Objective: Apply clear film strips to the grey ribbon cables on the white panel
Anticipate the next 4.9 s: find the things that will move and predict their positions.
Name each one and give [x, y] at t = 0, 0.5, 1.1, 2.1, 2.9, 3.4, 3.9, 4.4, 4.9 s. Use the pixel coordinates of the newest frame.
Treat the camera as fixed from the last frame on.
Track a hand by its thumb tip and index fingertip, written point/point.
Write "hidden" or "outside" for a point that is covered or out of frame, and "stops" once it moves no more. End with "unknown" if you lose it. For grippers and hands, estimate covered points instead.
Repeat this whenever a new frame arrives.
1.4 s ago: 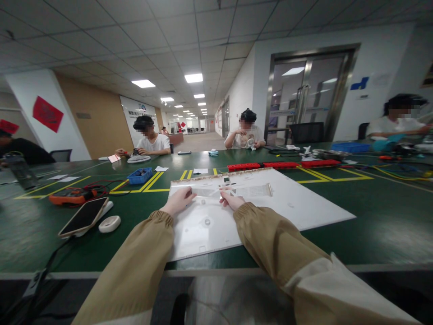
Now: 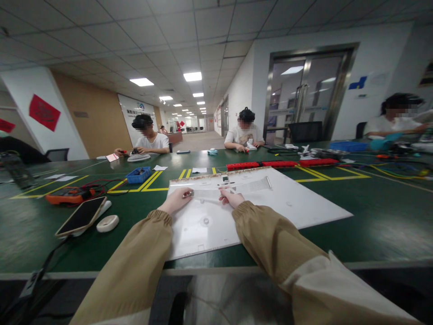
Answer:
grey flat ribbon cable: [220, 192] [220, 190] [217, 182] [206, 195] [211, 183] [212, 182] [210, 187] [212, 193] [212, 195]
left hand: [191, 197]/[194, 192] [192, 193]/[194, 190] [184, 179]/[184, 181] [178, 180]/[177, 181] [182, 181]/[180, 179] [171, 175]/[179, 181] [185, 185]/[182, 181] [189, 191]/[188, 192] [188, 195]/[188, 195]
right hand: [221, 190]/[218, 190] [225, 186]/[223, 184] [224, 182]/[223, 185] [209, 198]/[211, 196] [222, 190]/[219, 189] [226, 190]/[219, 181] [221, 191]/[219, 187] [224, 192]/[222, 190] [225, 196]/[222, 196]

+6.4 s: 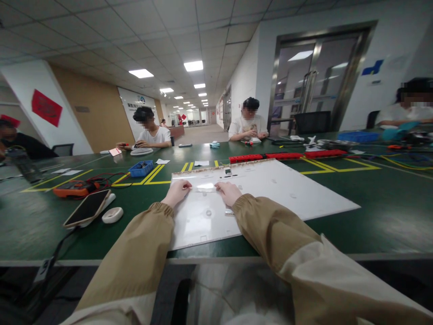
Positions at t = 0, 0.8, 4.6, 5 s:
grey flat ribbon cable: [211, 187] [210, 188] [243, 199] [236, 210]
right hand: [222, 191]/[214, 187] [217, 193]/[215, 187] [285, 193]/[275, 202] [257, 209]/[260, 196]

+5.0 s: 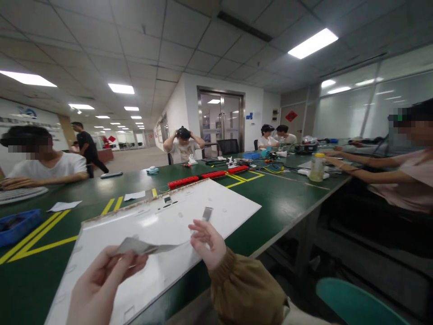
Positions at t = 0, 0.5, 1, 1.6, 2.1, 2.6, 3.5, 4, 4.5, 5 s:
grey flat ribbon cable: [173, 246] [197, 240] [193, 243] [194, 244] [190, 244] [190, 246] [190, 246] [191, 243] stops
left hand: [137, 251]/[131, 251] [179, 247]/[178, 256] [174, 243]/[176, 248] [184, 247]/[185, 246] [176, 243]/[175, 240] [177, 243]/[177, 232] [168, 239]/[183, 239] [174, 240]/[179, 233] [181, 246]/[182, 234] [183, 246]/[186, 236]
right hand: [194, 236]/[196, 220] [189, 255]/[186, 252] [195, 246]/[187, 245] [195, 244]/[189, 243] [190, 253]/[184, 236] [191, 253]/[184, 236] [191, 253]/[185, 237] [192, 250]/[185, 235] [195, 246]/[186, 233] [196, 247]/[188, 232]

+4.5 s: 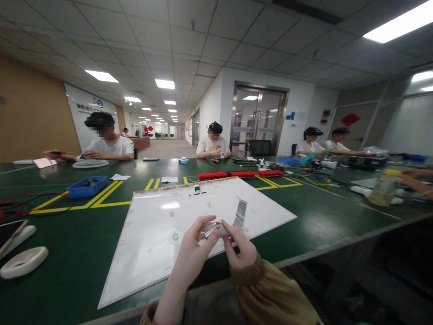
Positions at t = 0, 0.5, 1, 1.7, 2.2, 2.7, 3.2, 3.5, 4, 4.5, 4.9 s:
left hand: [216, 231]/[216, 221] [218, 232]/[220, 224] [218, 232]/[221, 231] [219, 235]/[222, 227] [215, 230]/[222, 229] [218, 233]/[224, 234] [220, 234]/[223, 239] [222, 236]/[226, 241] [219, 234]/[223, 238] [218, 232]/[220, 236] [218, 238]/[220, 244]
right hand: [227, 236]/[221, 221] [227, 236]/[222, 221] [228, 238]/[221, 223] [228, 237]/[223, 235] [229, 236]/[224, 235] stops

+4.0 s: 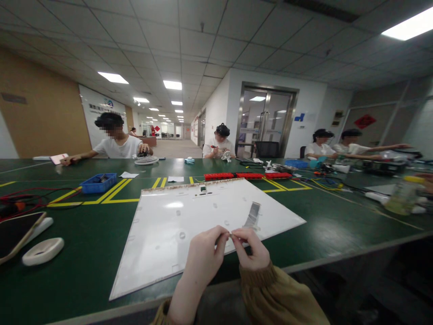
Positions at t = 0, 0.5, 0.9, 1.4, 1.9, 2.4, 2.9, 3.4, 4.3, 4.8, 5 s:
grey flat ribbon cable: [235, 235] [234, 235] [234, 236] [234, 235] [235, 234] [233, 227] [233, 231] [236, 234] [233, 234] [226, 222] [220, 216]
left hand: [226, 235]/[229, 240] [225, 234]/[227, 237] [225, 239]/[227, 245] [222, 236]/[225, 241] [227, 238]/[231, 242] [212, 225]/[216, 222] [217, 229]/[220, 226] [223, 234]/[234, 227] [217, 232]/[226, 229] [185, 222]/[188, 217] [177, 219]/[176, 213]
right hand: [236, 237]/[232, 237] [236, 236]/[231, 237] [236, 234]/[233, 234] [234, 236]/[232, 237] [235, 237]/[232, 234] [234, 239]/[235, 226] [233, 238]/[232, 228] [233, 237]/[230, 230] [234, 238]/[228, 233] [245, 242]/[263, 228] [244, 238]/[265, 222]

